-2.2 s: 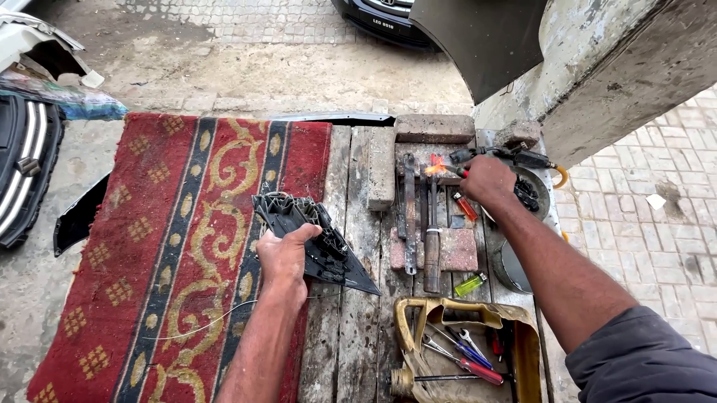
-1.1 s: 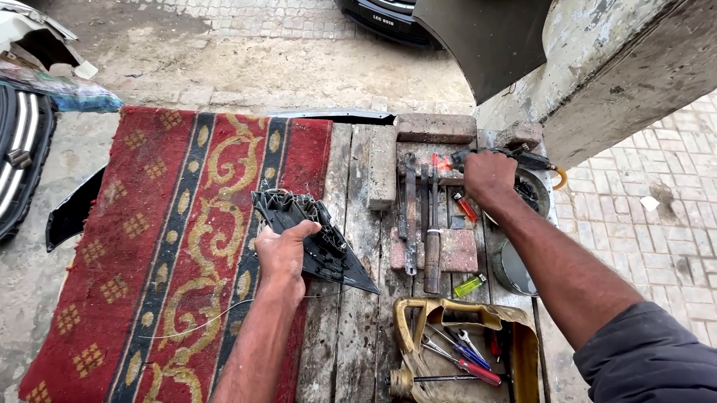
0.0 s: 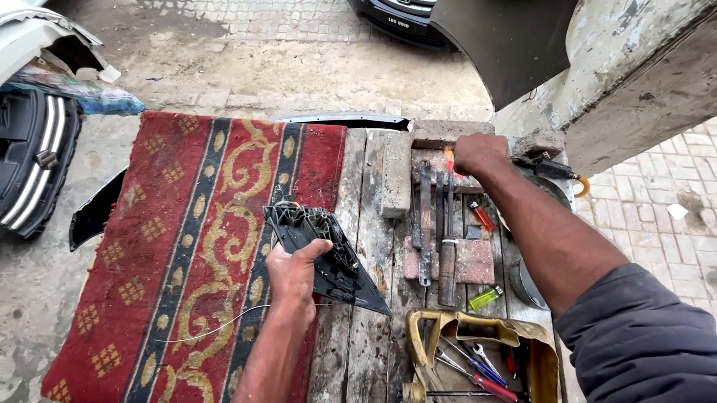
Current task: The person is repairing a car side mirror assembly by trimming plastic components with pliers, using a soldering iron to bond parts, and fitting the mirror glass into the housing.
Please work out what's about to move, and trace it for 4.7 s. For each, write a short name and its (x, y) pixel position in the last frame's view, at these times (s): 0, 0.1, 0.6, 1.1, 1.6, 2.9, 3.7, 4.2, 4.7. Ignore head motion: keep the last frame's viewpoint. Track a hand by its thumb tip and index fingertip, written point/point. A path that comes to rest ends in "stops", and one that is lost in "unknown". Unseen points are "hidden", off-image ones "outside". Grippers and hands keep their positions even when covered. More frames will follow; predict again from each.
black car side mirror assembly: (325, 255) (323, 254) (320, 254) (305, 270) (303, 276) (305, 291) (299, 295) (302, 288) (302, 285)
red-handled long-nose pliers: hidden hidden (472, 175) (443, 219) (400, 283) (391, 310) (372, 331) (366, 334) (363, 330)
left hand: (319, 250)/(300, 246) (317, 251)/(299, 246) (313, 252)/(297, 247) (292, 272)/(277, 257) (290, 279)/(280, 264) (298, 297)/(285, 278) (289, 300)/(278, 278) (288, 294)/(278, 275) (287, 291)/(277, 273)
right hand: (466, 165)/(468, 162) (471, 164)/(473, 163) (484, 194)/(488, 196) (451, 247)/(447, 215) (408, 316)/(406, 276) (408, 347)/(397, 303) (398, 368)/(379, 325) (392, 368)/(375, 330) (389, 363)/(372, 326)

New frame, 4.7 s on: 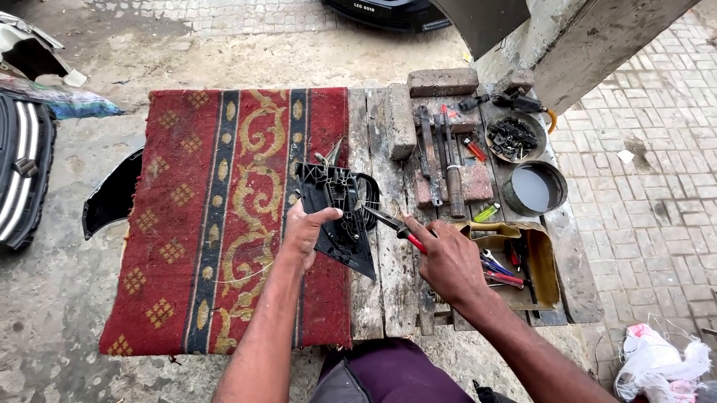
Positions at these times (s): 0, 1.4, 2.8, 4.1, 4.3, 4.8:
red-handled long-nose pliers: (402, 231) (406, 233) (391, 230) (384, 225) stops
left hand: (328, 218)/(316, 206) (343, 218)/(328, 204) (345, 218)/(330, 203) (329, 217)/(317, 203) stops
right hand: (428, 251)/(410, 226) (433, 254)/(414, 228) (420, 248)/(400, 225) (412, 245)/(396, 220) (416, 245)/(399, 216) (412, 244)/(393, 219)

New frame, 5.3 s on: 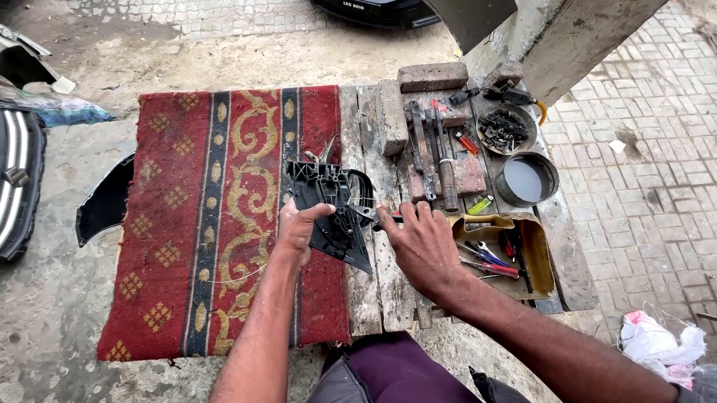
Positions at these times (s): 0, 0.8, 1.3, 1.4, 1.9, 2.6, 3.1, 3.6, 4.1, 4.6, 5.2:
red-handled long-nose pliers: (375, 216) (375, 216) (375, 214) (375, 214) (376, 209) (376, 211) (377, 210) (380, 208) (469, 189) (479, 206) (479, 206)
right hand: (404, 237)/(384, 212) (403, 238)/(385, 215) (403, 237)/(386, 213) (404, 236)/(386, 213) (405, 227)/(388, 207) (404, 231)/(386, 208) (402, 230)/(387, 208) (407, 227)/(390, 205) (467, 203)/(474, 183) (499, 180)/(520, 181) (503, 186)/(515, 194)

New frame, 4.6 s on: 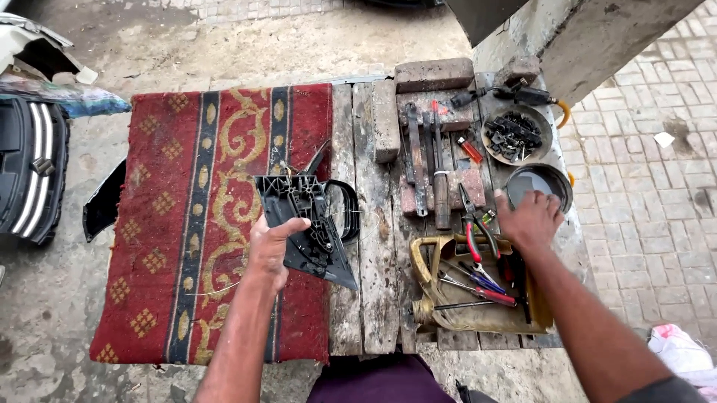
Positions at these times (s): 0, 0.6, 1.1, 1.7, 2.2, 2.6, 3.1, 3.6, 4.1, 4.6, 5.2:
black car side mirror assembly: (310, 224) (311, 224) (307, 224) (294, 230) (300, 227) (295, 229) (292, 232) (306, 230) stops
right hand: (499, 195)/(524, 195) (506, 199)/(521, 206) (407, 199)/(394, 177) (329, 257)/(316, 211) (321, 257)/(315, 208) (317, 259)/(322, 203) (326, 256)/(324, 204) (354, 250)/(310, 229) (354, 243)/(311, 235) (351, 248)/(307, 232) (355, 245)/(311, 227)

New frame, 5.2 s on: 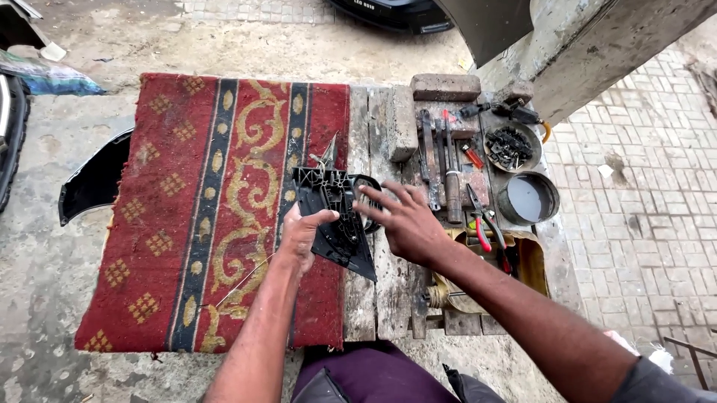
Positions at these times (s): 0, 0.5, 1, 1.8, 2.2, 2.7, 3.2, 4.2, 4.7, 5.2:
left hand: (323, 220)/(310, 209) (340, 217)/(325, 203) (336, 214)/(321, 201) (347, 216)/(328, 205) (350, 217)/(330, 206) (349, 217)/(331, 206) (347, 214)/(331, 202) (350, 213)/(327, 203) (344, 198)/(325, 185) (324, 202)/(309, 194)
right hand: (397, 224)/(356, 206) (374, 249)/(371, 201) (373, 258)/(368, 199) (360, 257)/(373, 201) (361, 253)/(382, 202) (354, 255)/(378, 199) (353, 256)/(376, 199) (353, 256)/(383, 204) (352, 231)/(379, 182) (395, 238)/(396, 206)

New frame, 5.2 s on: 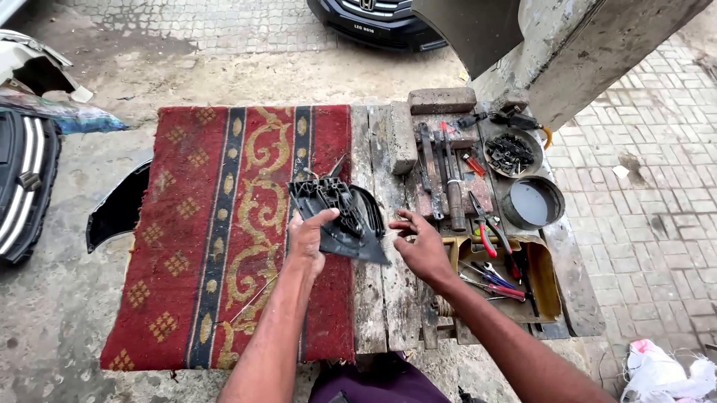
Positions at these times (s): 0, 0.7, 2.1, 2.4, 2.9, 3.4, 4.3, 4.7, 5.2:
black car side mirror assembly: (339, 218) (362, 234) (369, 230) (364, 228) (364, 226) (354, 219) (350, 190) stops
left hand: (328, 216)/(315, 209) (321, 173)/(331, 179) (338, 192)/(351, 200) (330, 191)/(351, 199) (335, 187)/(364, 199) (338, 190)/(358, 205) (288, 183)/(337, 191) (290, 194)/(327, 202) (270, 182)/(299, 191)
right hand: (397, 246)/(397, 216) (370, 274)/(376, 208) (396, 153)/(402, 145) (392, 180)/(390, 181) (386, 194)/(384, 191) (387, 202)/(390, 183) (398, 191)/(408, 193) (398, 190)/(423, 185) (383, 192)/(428, 190)

